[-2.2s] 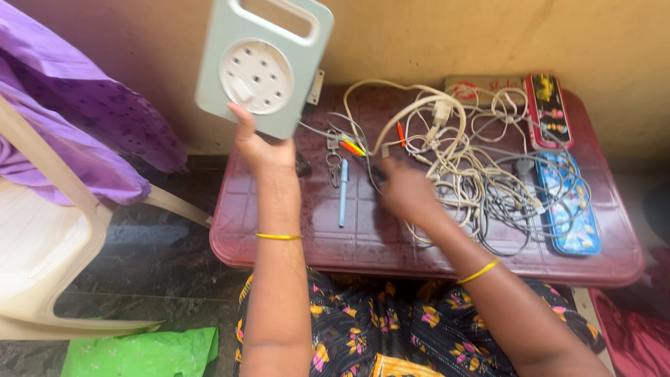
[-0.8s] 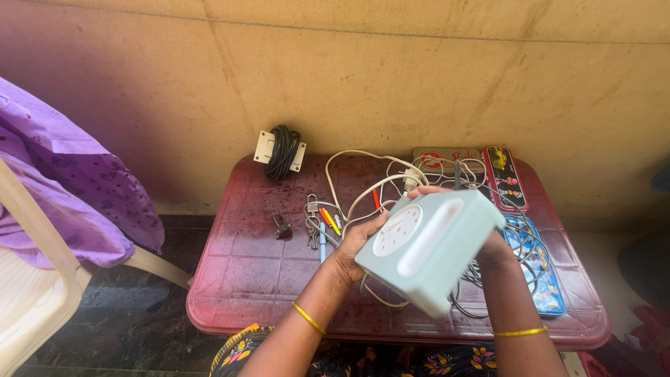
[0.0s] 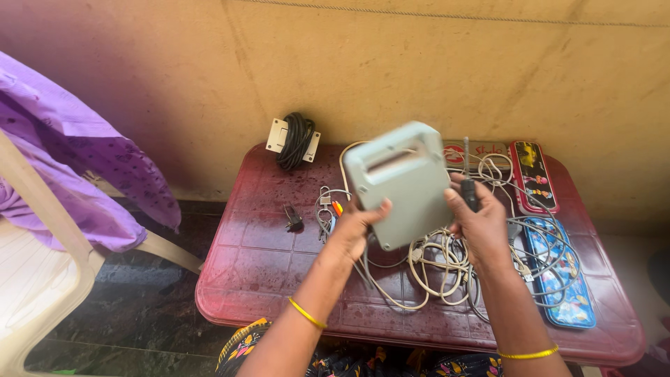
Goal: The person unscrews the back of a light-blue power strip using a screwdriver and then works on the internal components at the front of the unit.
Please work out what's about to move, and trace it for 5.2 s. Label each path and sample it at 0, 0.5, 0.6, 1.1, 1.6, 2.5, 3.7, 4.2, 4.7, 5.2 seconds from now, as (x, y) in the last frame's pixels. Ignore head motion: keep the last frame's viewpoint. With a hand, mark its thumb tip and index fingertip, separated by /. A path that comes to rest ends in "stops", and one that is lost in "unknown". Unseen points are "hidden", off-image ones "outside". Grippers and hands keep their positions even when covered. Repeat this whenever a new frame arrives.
light-blue power strip: (404, 185) (355, 163) (359, 165) (367, 171) (366, 168) (372, 158) (365, 175) (328, 155) (382, 180) (382, 182)
black-handled screwdriver: (468, 183) (437, 191) (426, 192) (435, 189) (439, 199) (437, 183) (425, 189) (420, 200) (424, 197) (426, 196)
left hand: (390, 203)/(384, 186) (346, 189)/(341, 168) (351, 193)/(346, 171) (361, 200)/(354, 176) (360, 198)/(351, 175) (370, 195)/(355, 170) (359, 187)/(343, 171) (317, 166)/(305, 156) (372, 192)/(358, 175) (373, 194)/(360, 175)
right hand: (450, 195)/(453, 181) (439, 206)/(444, 184) (433, 208)/(434, 190) (439, 205)/(443, 186) (440, 205)/(440, 185) (442, 202)/(443, 181) (422, 203)/(431, 180) (424, 214)/(428, 192) (429, 215)/(435, 193) (432, 214)/(438, 192)

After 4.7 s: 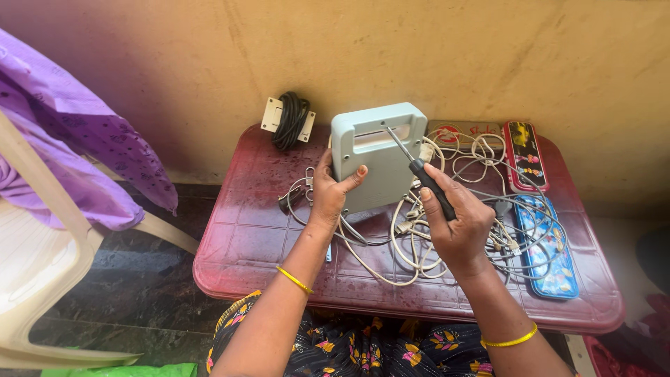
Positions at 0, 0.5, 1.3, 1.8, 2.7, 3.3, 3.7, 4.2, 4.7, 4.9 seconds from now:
light-blue power strip: (378, 157) (378, 159) (377, 139) (377, 142) (332, 138) (370, 153) (377, 144) (396, 148) (358, 159) (336, 130)
black-handled screwdriver: (419, 170) (421, 169) (425, 164) (416, 166) (391, 178) (378, 189) (380, 191) (410, 187) (371, 209) (364, 202)
left hand: (367, 169)/(354, 153) (368, 170)/(356, 152) (375, 176)/(352, 146) (373, 173)/(345, 146) (328, 146)/(307, 137) (365, 164)/(342, 147) (374, 170)/(346, 147) (364, 180)/(371, 139) (372, 174)/(352, 131) (342, 141)/(310, 116)
right hand: (424, 187)/(430, 166) (426, 186)/(433, 165) (434, 180)/(438, 162) (420, 184)/(416, 164) (398, 199)/(403, 168) (381, 207)/(383, 179) (384, 207)/(384, 179) (405, 195)/(397, 186) (366, 217)/(372, 194) (364, 216)/(368, 192)

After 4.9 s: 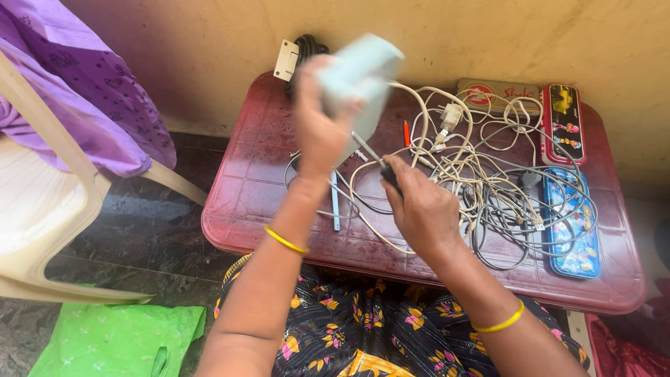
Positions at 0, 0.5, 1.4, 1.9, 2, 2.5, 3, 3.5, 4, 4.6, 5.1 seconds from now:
light-blue power strip: (359, 84) (316, 71) (422, 86) (375, 95) (342, 77) (321, 73) (331, 75) (381, 79) (354, 92) (345, 88) (345, 89)
black-handled screwdriver: (384, 168) (426, 150) (494, 113) (473, 116) (461, 131) (433, 135) (434, 135) (443, 139) (412, 150) (417, 146) (404, 153)
left hand: (364, 98)/(330, 66) (265, 85)/(238, 51) (350, 109)/(357, 88) (329, 103)/(340, 94) (302, 94)/(310, 85) (283, 91)/(286, 80) (295, 95)/(294, 82) (347, 130)/(341, 107) (328, 102)/(319, 92) (319, 98)/(311, 94) (323, 99)/(311, 94)
right hand: (383, 182)/(389, 157) (416, 153)/(427, 130) (463, 128)/(481, 102) (458, 130)/(470, 108) (455, 149)/(468, 120) (435, 152)/(442, 128) (438, 151)/(443, 131) (439, 148)/(446, 131) (410, 164)/(408, 137) (420, 169)/(417, 139) (401, 168)/(404, 155)

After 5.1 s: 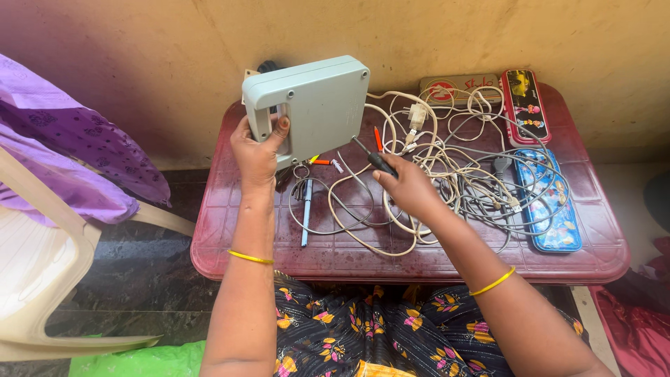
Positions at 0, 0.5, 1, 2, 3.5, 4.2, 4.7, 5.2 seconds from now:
light-blue power strip: (308, 108) (276, 104) (323, 111) (363, 118) (335, 116) (361, 126) (366, 119) (363, 119)
black-handled screwdriver: (376, 160) (412, 129) (422, 122) (434, 135) (410, 118) (397, 132) (367, 162) (365, 166)
left hand: (288, 120)/(277, 116) (258, 118)/(245, 113) (300, 125)/(289, 118) (355, 147)/(332, 124) (314, 125)/(307, 119) (339, 132)/(331, 124) (346, 144)/(335, 121) (348, 144)/(334, 118)
right hand: (374, 175)/(377, 161) (415, 140)/(417, 120) (429, 138)/(431, 114) (418, 145)/(422, 130) (414, 138)/(416, 108) (400, 153)/(405, 118) (374, 182)/(369, 153) (373, 187)/(365, 157)

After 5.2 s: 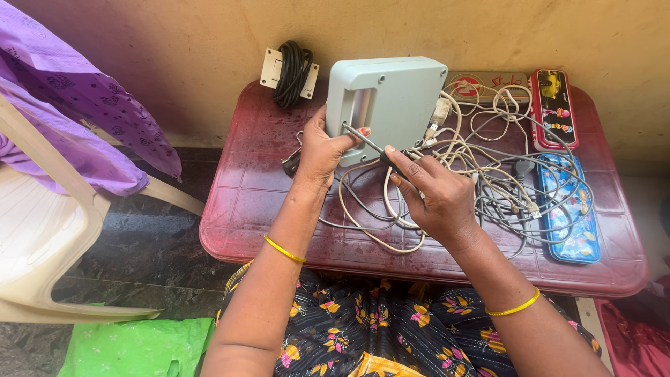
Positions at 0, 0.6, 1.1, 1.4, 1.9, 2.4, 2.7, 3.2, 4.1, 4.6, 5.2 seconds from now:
light-blue power strip: (385, 108) (384, 100) (386, 90) (383, 93) (363, 92) (380, 105) (388, 112) (398, 111) (326, 75) (358, 91) (435, 70)
black-handled screwdriver: (386, 157) (400, 161) (386, 164) (382, 159) (415, 148) (424, 143) (429, 145) (444, 147) (390, 171) (385, 173) (434, 137)
left hand: (368, 133)/(355, 105) (377, 131)/(360, 106) (373, 127)/(351, 105) (374, 128)/(349, 105) (348, 117)/(325, 86) (366, 132)/(347, 105) (373, 138)/(353, 110) (389, 143)/(371, 114) (304, 99)/(292, 92) (342, 110)/(327, 97) (382, 125)/(376, 79)
right hand: (392, 179)/(387, 147) (404, 175)/(397, 149) (382, 180)/(386, 149) (383, 179)/(386, 147) (414, 165)/(417, 136) (419, 160)/(429, 130) (422, 160)/(431, 132) (436, 154)/(446, 130) (393, 182)/(394, 159) (391, 185)/(387, 164) (434, 153)/(438, 130)

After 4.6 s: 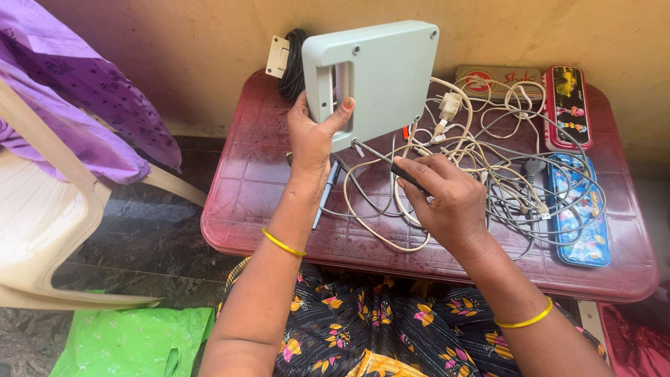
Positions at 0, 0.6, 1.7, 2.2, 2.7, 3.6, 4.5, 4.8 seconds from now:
light-blue power strip: (371, 84) (452, 64) (296, 49) (338, 54) (362, 56) (313, 51) (333, 68) (339, 71)
black-handled screwdriver: (396, 168) (447, 133) (409, 158) (398, 167) (404, 167) (394, 159) (436, 134) (436, 135)
left hand: (353, 102)/(338, 89) (396, 119)/(390, 71) (280, 82)/(280, 69) (318, 90)/(310, 66) (362, 117)/(343, 83) (316, 93)/(271, 64) (315, 95)/(291, 67) (319, 96)/(294, 67)
right hand: (401, 180)/(398, 159) (446, 149)/(450, 125) (407, 176)/(413, 143) (400, 182)/(401, 156) (406, 178)/(406, 155) (406, 189)/(397, 157) (433, 149)/(442, 125) (433, 149)/(441, 125)

